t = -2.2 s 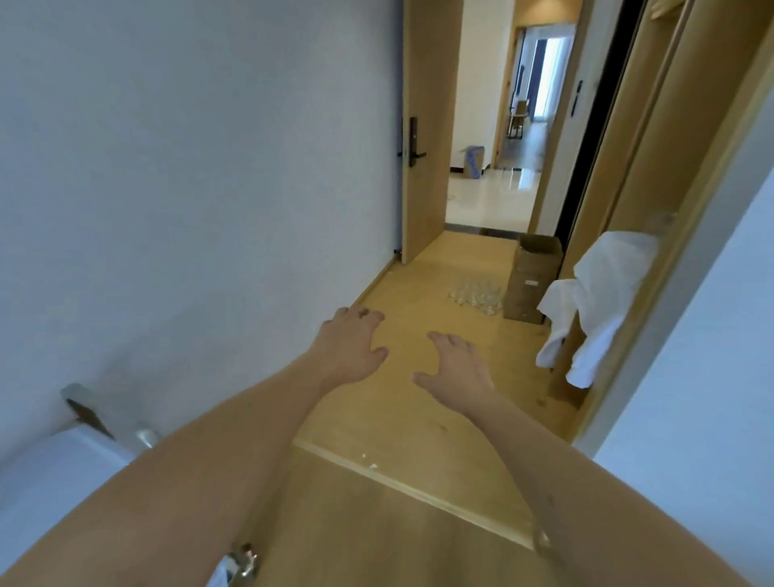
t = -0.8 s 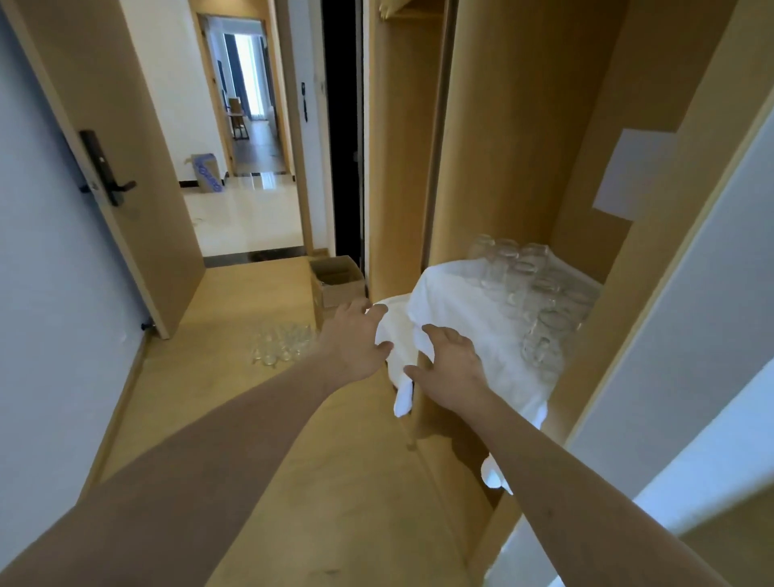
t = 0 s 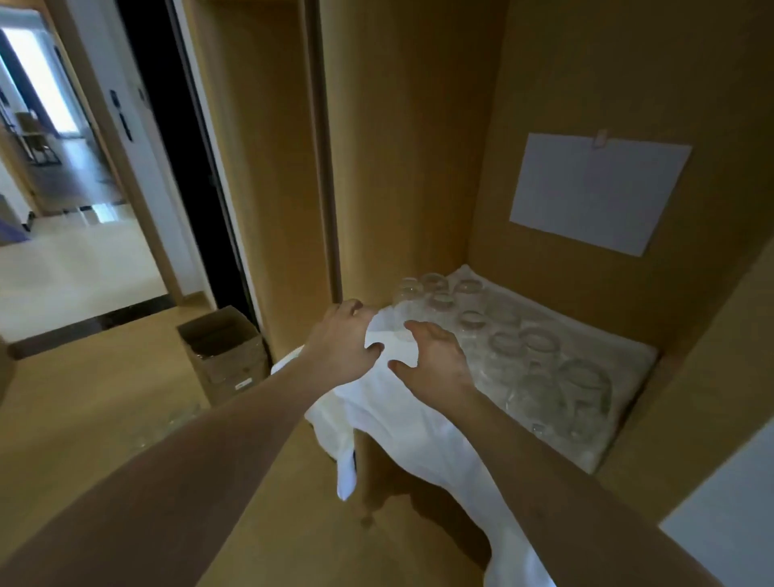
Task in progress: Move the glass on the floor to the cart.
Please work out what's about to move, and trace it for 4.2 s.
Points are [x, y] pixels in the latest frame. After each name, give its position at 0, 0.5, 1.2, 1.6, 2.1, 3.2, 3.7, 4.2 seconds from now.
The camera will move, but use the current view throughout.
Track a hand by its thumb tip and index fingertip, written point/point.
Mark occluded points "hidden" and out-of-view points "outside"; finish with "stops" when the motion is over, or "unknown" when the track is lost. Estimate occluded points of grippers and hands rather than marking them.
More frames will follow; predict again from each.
patterned glass mug with handle: [434, 288] [434, 288] [434, 288] [436, 295] [439, 303] [478, 219] [467, 196] [455, 200]
tall clear glass tumbler: [468, 297] [468, 297] [468, 297] [468, 297] [465, 300] [529, 239] [525, 228] [516, 238]
left hand: [380, 342]/[374, 308] [389, 296]/[393, 271] [428, 274]/[433, 260] [439, 288]/[456, 269] [435, 304]/[458, 288] [481, 213]/[467, 217] [461, 188]/[477, 201] [449, 189]/[476, 202]
right hand: [390, 358]/[408, 321] [402, 310]/[425, 289] [442, 286]/[464, 270] [447, 292]/[467, 277] [450, 306]/[468, 289] [514, 226]/[549, 247] [512, 215]/[522, 236] [489, 222]/[533, 241]

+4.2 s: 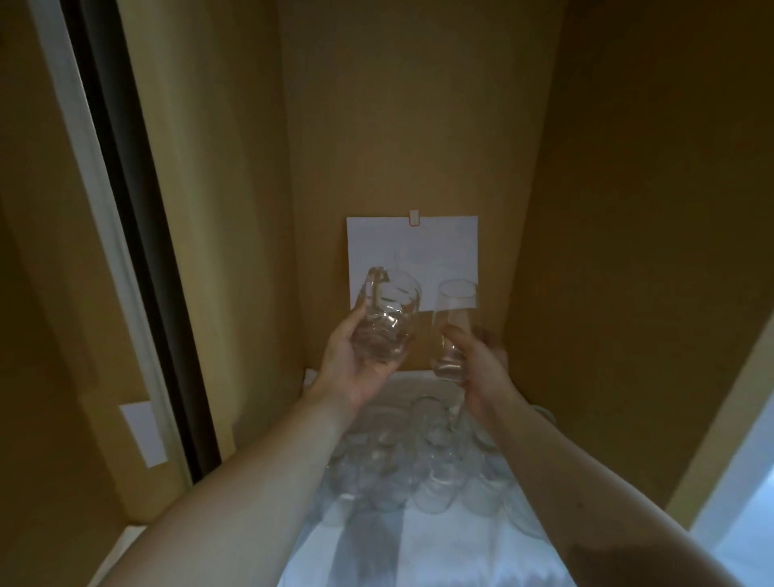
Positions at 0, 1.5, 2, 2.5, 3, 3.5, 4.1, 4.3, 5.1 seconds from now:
patterned glass mug with handle: [387, 315] outside outside hidden hidden hidden hidden hidden hidden
tall clear glass tumbler: [453, 329] outside outside hidden hidden hidden hidden hidden hidden
left hand: [379, 304]/[395, 306] outside outside unknown
right hand: [437, 325]/[462, 326] outside outside unknown

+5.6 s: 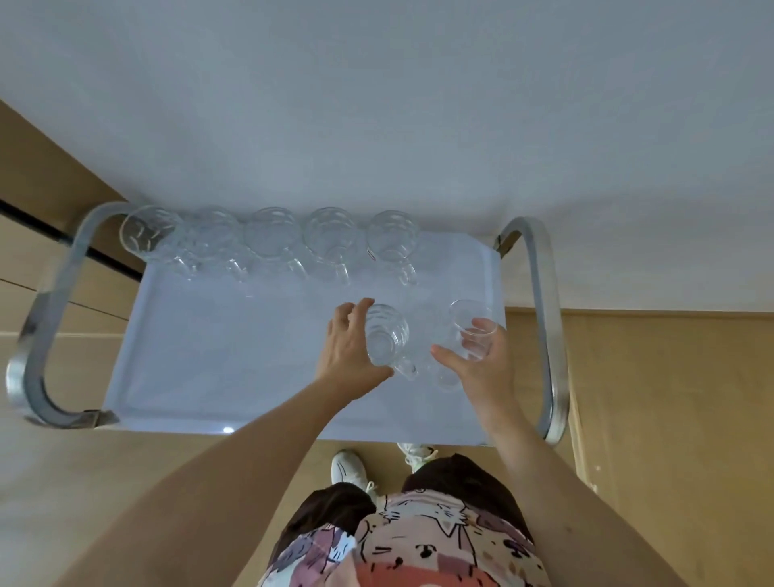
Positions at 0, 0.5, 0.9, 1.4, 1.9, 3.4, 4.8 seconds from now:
patterned glass mug with handle: [383, 335] [427, 306] [465, 270] [459, 255] [458, 253] [456, 240] [456, 240]
tall clear glass tumbler: [466, 340] [507, 324] [531, 330] [508, 317] [500, 299] outside [354, 463]
left hand: [393, 372]/[371, 302] [422, 343]/[444, 275] [456, 302]/[485, 235] [455, 277]/[478, 220] [465, 266]/[471, 206] [284, 564]/[255, 491] [343, 423]/[335, 395]
right hand: [429, 349]/[466, 323] [461, 336]/[503, 308] [478, 346]/[521, 316] [461, 342]/[499, 311] [456, 325]/[495, 295] outside/[362, 535] [340, 447]/[366, 419]

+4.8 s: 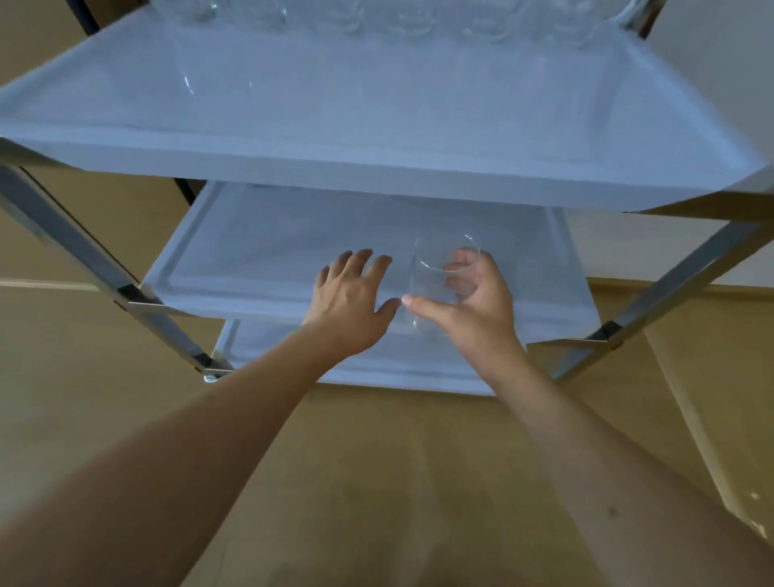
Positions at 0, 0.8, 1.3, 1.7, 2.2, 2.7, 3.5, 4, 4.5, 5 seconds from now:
tall clear glass tumbler: [441, 281] [461, 234] [473, 188] [474, 172] [473, 169] [476, 168] hidden hidden hidden hidden
left hand: [394, 298]/[382, 255] [419, 252]/[411, 224] [426, 228]/[423, 227] [426, 226]/[424, 228] [427, 226]/[426, 225] [427, 230]/[424, 229] [447, 274]/[434, 254] outside unknown
right hand: [399, 297]/[445, 257] [430, 232]/[481, 196] [449, 195]/[493, 170] [451, 176]/[494, 150] [454, 187]/[493, 165] [454, 237]/[472, 219] [493, 295]/[513, 264] outside unknown

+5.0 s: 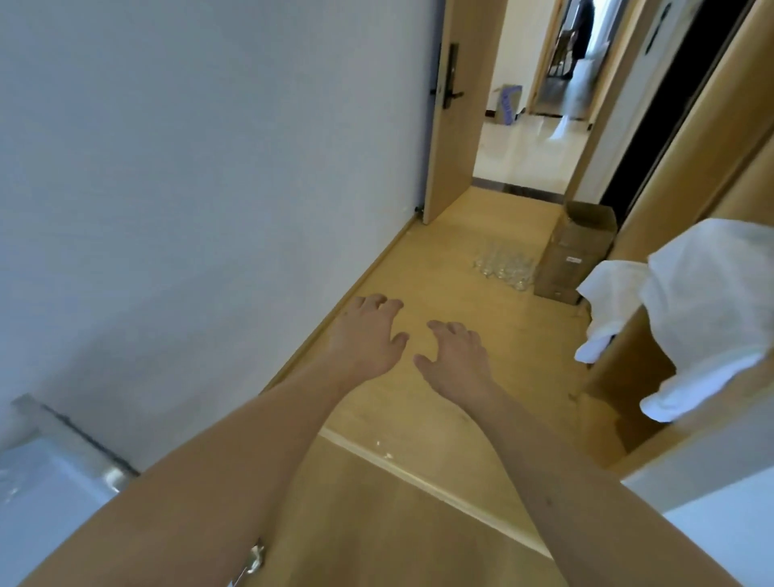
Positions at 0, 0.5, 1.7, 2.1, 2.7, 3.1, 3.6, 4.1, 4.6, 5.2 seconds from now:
left hand: [405, 333]/[398, 301] [455, 246]/[460, 226] [684, 182]/[700, 169] outside outside outside outside outside outside outside
right hand: [414, 353]/[431, 322] [470, 263]/[495, 248] [687, 200]/[721, 195] outside outside outside outside outside outside outside

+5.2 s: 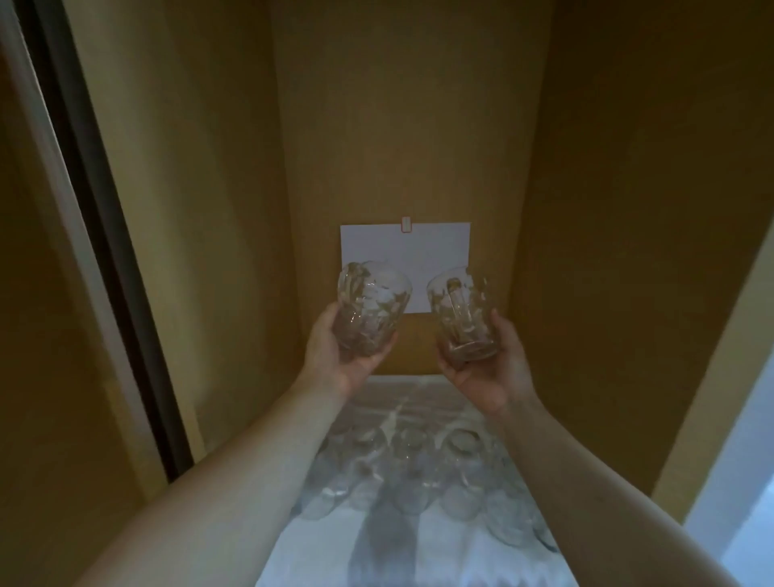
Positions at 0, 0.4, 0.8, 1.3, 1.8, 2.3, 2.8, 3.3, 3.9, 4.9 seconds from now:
patterned glass mug with handle: [370, 307] [371, 334] [449, 391] outside hidden hidden hidden hidden hidden hidden
patterned glass mug with handle: [462, 315] [478, 360] [607, 444] outside hidden hidden hidden hidden hidden hidden
left hand: [355, 298]/[369, 303] [356, 326]/[372, 334] [463, 380]/[482, 392] outside unknown
right hand: [483, 310]/[457, 312] [484, 355]/[459, 350] [642, 448]/[565, 414] unknown

